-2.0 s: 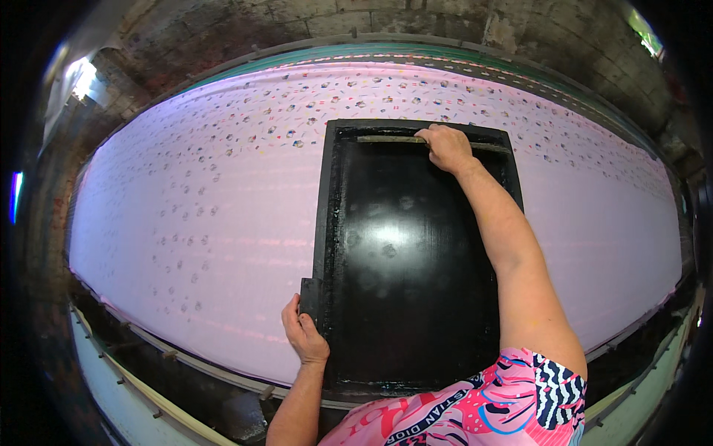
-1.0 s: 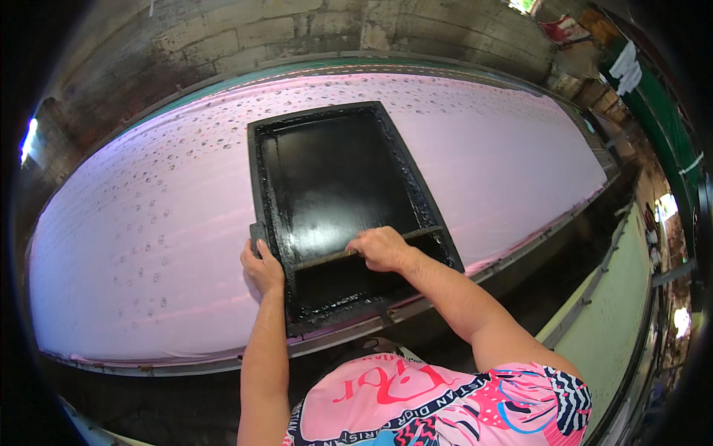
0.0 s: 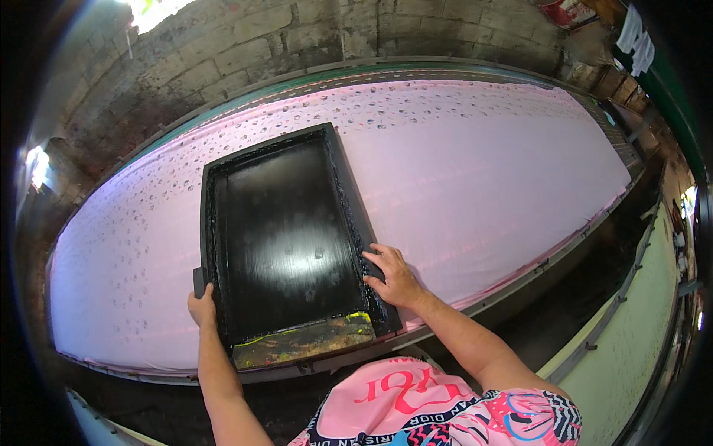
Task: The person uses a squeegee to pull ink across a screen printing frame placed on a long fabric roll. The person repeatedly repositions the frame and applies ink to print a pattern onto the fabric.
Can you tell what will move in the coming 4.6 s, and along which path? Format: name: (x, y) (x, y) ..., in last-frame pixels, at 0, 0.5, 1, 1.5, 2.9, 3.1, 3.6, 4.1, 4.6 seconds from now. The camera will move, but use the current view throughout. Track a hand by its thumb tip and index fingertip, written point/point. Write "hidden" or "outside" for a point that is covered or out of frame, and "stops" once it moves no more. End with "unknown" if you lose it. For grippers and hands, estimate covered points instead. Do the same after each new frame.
black screen printing frame: (287, 240) (289, 236) (290, 235) (384, 195) (483, 181) (484, 182) (495, 185) (496, 185) (490, 180)
paint-stained wooden squeegee: (304, 341) (304, 341) (304, 341) (304, 341) (509, 265) (519, 256) (530, 247) (520, 221) (479, 153)
left hand: (210, 285)/(203, 294) (214, 290)/(210, 296) (207, 287)/(207, 292) (276, 245)/(271, 245) (442, 215)/(432, 224) (442, 217)/(429, 227) (448, 207)/(429, 211) (441, 214)/(428, 209) (436, 226)/(424, 221)
right hand: (365, 279)/(366, 253) (381, 251)/(381, 236) (374, 237)/(369, 221) (471, 182)/(457, 174) (548, 260)/(542, 245) (548, 249)/(540, 242) (540, 245)/(530, 244) (523, 223)/(514, 218) (478, 156)/(468, 154)

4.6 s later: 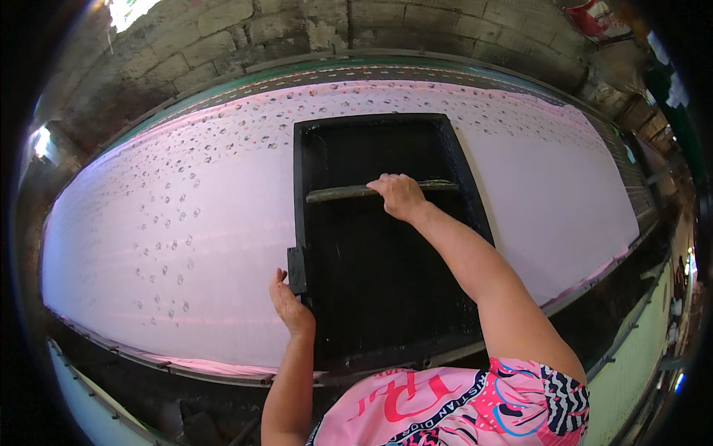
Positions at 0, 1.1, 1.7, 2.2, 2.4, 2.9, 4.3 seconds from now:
black screen printing frame: (390, 229) (384, 224) (393, 236) (393, 235) (391, 232) (402, 228) (497, 209)
paint-stained wooden squeegee: (384, 188) (386, 133) (414, 258) (421, 332) (423, 336) (432, 334) (432, 334)
left hand: (279, 283)/(279, 270) (276, 290)/(274, 280) (286, 268)/(284, 263) (306, 260)/(285, 255) (301, 263)/(282, 261) (284, 269)/(273, 269) (385, 239)/(377, 238)
right hand: (385, 192)/(371, 187) (388, 140)/(383, 137) (419, 261)/(405, 257) (408, 350)/(413, 331) (413, 358)/(412, 333) (482, 279)/(487, 253) (558, 221)/(552, 204)

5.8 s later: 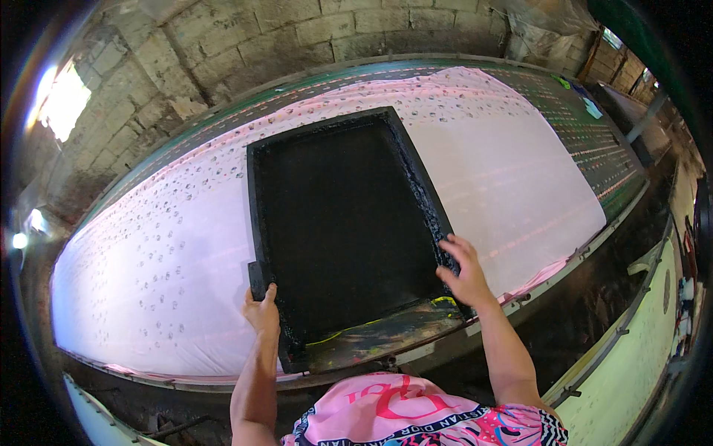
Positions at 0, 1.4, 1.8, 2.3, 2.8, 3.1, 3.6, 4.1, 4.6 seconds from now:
paint-stained wooden squeegee: (385, 336) (362, 278) (336, 191) (326, 145) (334, 140) (341, 165) (373, 260) (387, 325) (387, 335)
left hand: (272, 286)/(264, 286) (258, 283)/(260, 274) (254, 293)/(254, 283) (254, 297)/(251, 291) (253, 298)/(249, 292) (253, 293)/(251, 287) (260, 278)/(257, 272) (273, 269)/(255, 265) (275, 272)/(261, 276)
right hand: (438, 272)/(443, 243) (365, 283)/(349, 275) (337, 195)/(325, 191) (328, 149)/(316, 146) (337, 142)/(329, 141) (342, 168)/(334, 168) (375, 266)/(362, 263) (375, 339)/(370, 322) (406, 332)/(404, 314)

